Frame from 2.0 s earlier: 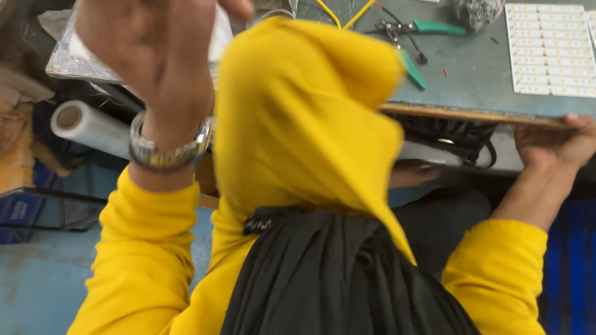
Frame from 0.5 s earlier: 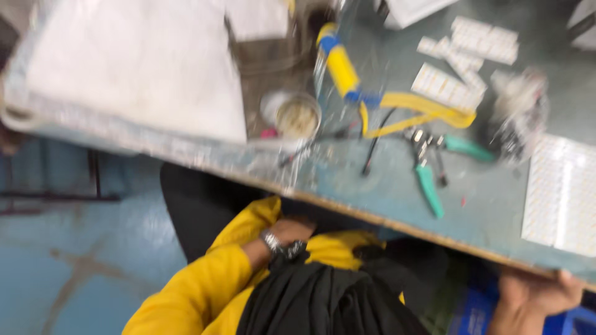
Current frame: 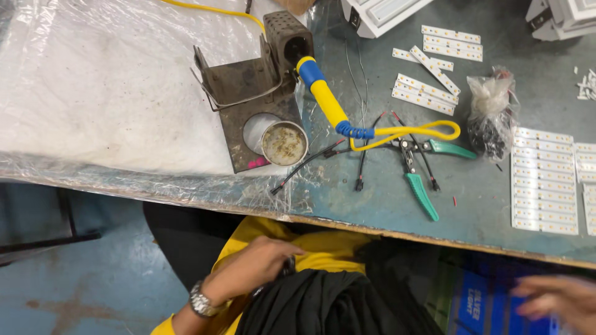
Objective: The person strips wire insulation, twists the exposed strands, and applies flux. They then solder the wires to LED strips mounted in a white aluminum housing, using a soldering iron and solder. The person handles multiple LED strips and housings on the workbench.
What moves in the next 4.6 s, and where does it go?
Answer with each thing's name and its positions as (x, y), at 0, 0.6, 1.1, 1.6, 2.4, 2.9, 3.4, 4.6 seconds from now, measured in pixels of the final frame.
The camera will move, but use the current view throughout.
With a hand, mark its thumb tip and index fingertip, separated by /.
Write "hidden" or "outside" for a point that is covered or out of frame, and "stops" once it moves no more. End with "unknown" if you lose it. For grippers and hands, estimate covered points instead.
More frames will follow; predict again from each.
white aluminum light housing: (384, 14) (387, 5) (568, 56) (287, 244) (262, 229) (282, 224) (313, 214) (291, 209)
black connector wire: (305, 162) (305, 162) (305, 162) (305, 162) (336, 151) (456, 196) (419, 276) (356, 278)
left hand: (288, 258)/(305, 248) (260, 254)/(253, 256) (350, 248)/(345, 227) (264, 276)/(293, 224) (252, 277)/(267, 225) (271, 276)/(287, 230) (309, 261)/(318, 223) (304, 273)/(306, 228)
right hand: (503, 292)/(487, 269) (412, 22)/(402, 9) (572, 93)/(563, 78) (368, 210)/(364, 198) (353, 149)/(351, 143) (416, 199)/(419, 187) (398, 237)/(409, 238) (338, 244)/(342, 244)

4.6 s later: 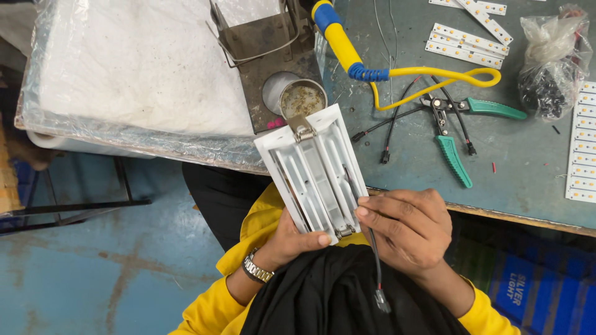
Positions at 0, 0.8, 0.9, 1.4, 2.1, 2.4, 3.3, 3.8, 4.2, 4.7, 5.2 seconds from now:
white aluminum light housing: (315, 177) (300, 184) (301, 184) (315, 188) (333, 196) (339, 205) (371, 178) (361, 169) (357, 159) (353, 160) (337, 161)
black connector wire: (371, 237) (382, 245) (391, 245) (388, 225) (380, 209) (376, 212) (406, 182) (395, 163) (394, 152) (389, 155) (372, 155)
black connector wire: (454, 110) (454, 110) (454, 110) (454, 110) (454, 110) (454, 110) (527, 183) (434, 185) (396, 204) (389, 209) (380, 221)
left hand: (326, 238)/(330, 197) (321, 245)/(324, 209) (320, 245)/(323, 209) (327, 250)/(333, 211) (332, 256)/(340, 200) (320, 255)/(340, 205) (361, 233)/(373, 182) (366, 227)/(381, 183) (367, 220)/(376, 177) (362, 226)/(370, 185) (360, 235)/(363, 197)
right hand: (359, 210)/(362, 208) (353, 223)/(362, 214) (357, 220)/(367, 210) (352, 225)/(382, 205) (376, 214)/(387, 211) (433, 162)/(437, 154) (537, 181)/(535, 172) (458, 189)/(450, 187) (411, 215)/(412, 217) (396, 227)/(398, 222) (389, 245)/(391, 238)

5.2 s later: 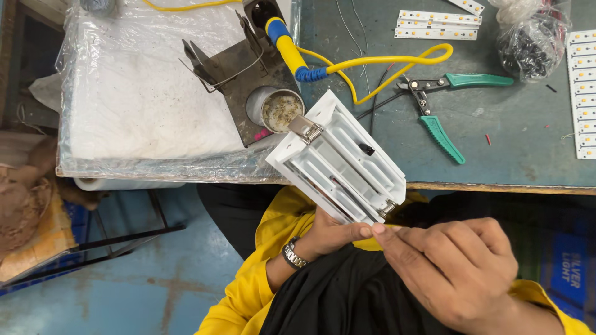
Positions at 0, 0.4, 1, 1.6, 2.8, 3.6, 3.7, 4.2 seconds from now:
white aluminum light housing: (337, 160) (336, 170) (349, 169) (415, 177) (384, 158) (348, 147) (348, 148) (355, 156)
black connector wire: (366, 149) (371, 163) (389, 159) hidden (356, 121) (372, 102) (377, 99) (368, 105)
black connector wire: (365, 210) (377, 208) (358, 200) hidden (319, 171) (364, 152) (368, 154) (374, 166)
left hand: (370, 230)/(370, 192) (368, 241)/(372, 206) (381, 236)/(382, 195) (428, 242)/(434, 196) (371, 207)/(363, 152) (353, 180)/(370, 138) (350, 179)/(370, 140) (357, 188)/(374, 155)
right hand: (387, 234)/(385, 226) (405, 234)/(391, 210) (398, 226)/(385, 200) (428, 194)/(411, 183) (371, 222)/(400, 158) (431, 147)/(427, 131) (413, 130)/(413, 104) (369, 120)/(366, 118)

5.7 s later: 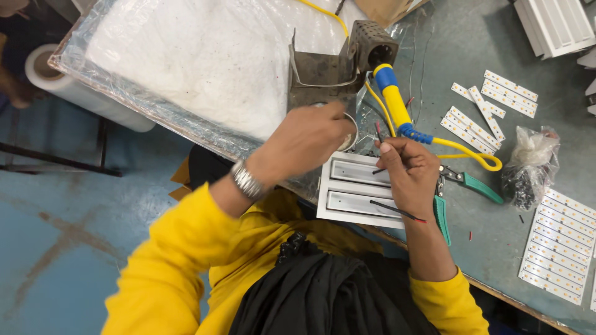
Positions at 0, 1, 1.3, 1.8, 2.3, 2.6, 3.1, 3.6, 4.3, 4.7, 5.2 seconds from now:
black connector wire: (382, 149) (375, 168) (368, 176) (364, 179) (367, 175) (366, 177) (366, 182) (365, 183) (360, 179) (358, 179) (362, 182)
round metal flux tin: (343, 132) (303, 151) (315, 162) hidden hidden hidden hidden hidden hidden hidden hidden
left hand: (340, 137)/(343, 136) (298, 140)/(298, 133) (319, 138)/(305, 143) (332, 147)/(322, 144) (334, 148)/(326, 145) (335, 148)/(327, 146) (336, 146)/(328, 148) (334, 144)/(328, 145) (336, 150)/(330, 148) stops
right hand: (386, 147)/(382, 146) (367, 170)/(367, 165) (362, 176)/(364, 171) (356, 178)/(355, 174) (354, 175)/(356, 168) (353, 175)/(355, 171) (353, 177)/(354, 174) (352, 179)/(352, 175) (346, 179)/(352, 176) stops

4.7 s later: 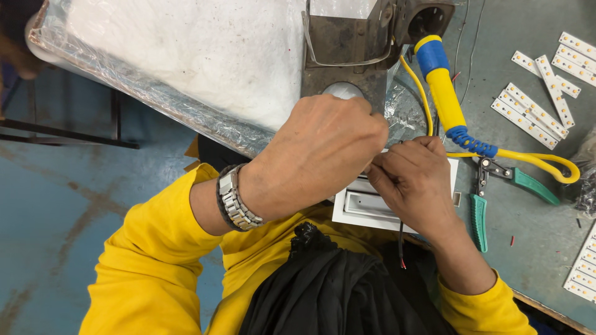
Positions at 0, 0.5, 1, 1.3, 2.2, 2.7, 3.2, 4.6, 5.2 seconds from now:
left hand: (360, 141)/(353, 139) (358, 141)/(354, 135) (358, 141)/(350, 134) (359, 137)/(351, 133) (361, 138)/(353, 131) (361, 137)/(353, 131) (364, 134)/(357, 126) (368, 134)/(354, 124) (359, 125)/(348, 123)

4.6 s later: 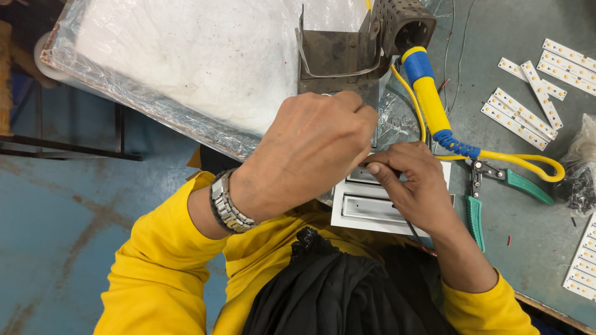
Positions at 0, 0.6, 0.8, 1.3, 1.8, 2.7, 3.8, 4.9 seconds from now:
white aluminum light housing: (389, 195) (389, 195) (389, 195) (389, 195) (389, 195) (389, 190) (373, 191) (375, 199)
black connector wire: (386, 169) (388, 168) (391, 162) (415, 165) (404, 171) (405, 183) (377, 172) (378, 200)
black connector wire: (414, 233) (414, 233) (414, 233) (414, 233) (414, 233) (442, 236) (408, 213) hidden
round metal flux tin: hidden hidden (327, 136) (332, 116) stops
white LED strip: (526, 113) (526, 113) (526, 113) (526, 113) (526, 113) (526, 113) (526, 113) (475, 103)
clear plastic bag of wires: (578, 169) (578, 169) (578, 169) (578, 169) (578, 169) (578, 169) (578, 169) (590, 135)
left hand: (363, 140)/(350, 130) (354, 131)/(344, 129) (323, 106)/(319, 104) (314, 93)/(318, 89) (305, 91)/(310, 77) (399, 192)/(411, 181) (373, 183)/(381, 172) (369, 202)/(372, 195)
right hand: (368, 167)/(369, 165) (371, 167)/(373, 162) (377, 163)/(377, 157) (398, 167)/(399, 158) (415, 183)/(416, 178) (470, 196)/(478, 193) (421, 141)/(427, 109) (494, 117)/(497, 98)

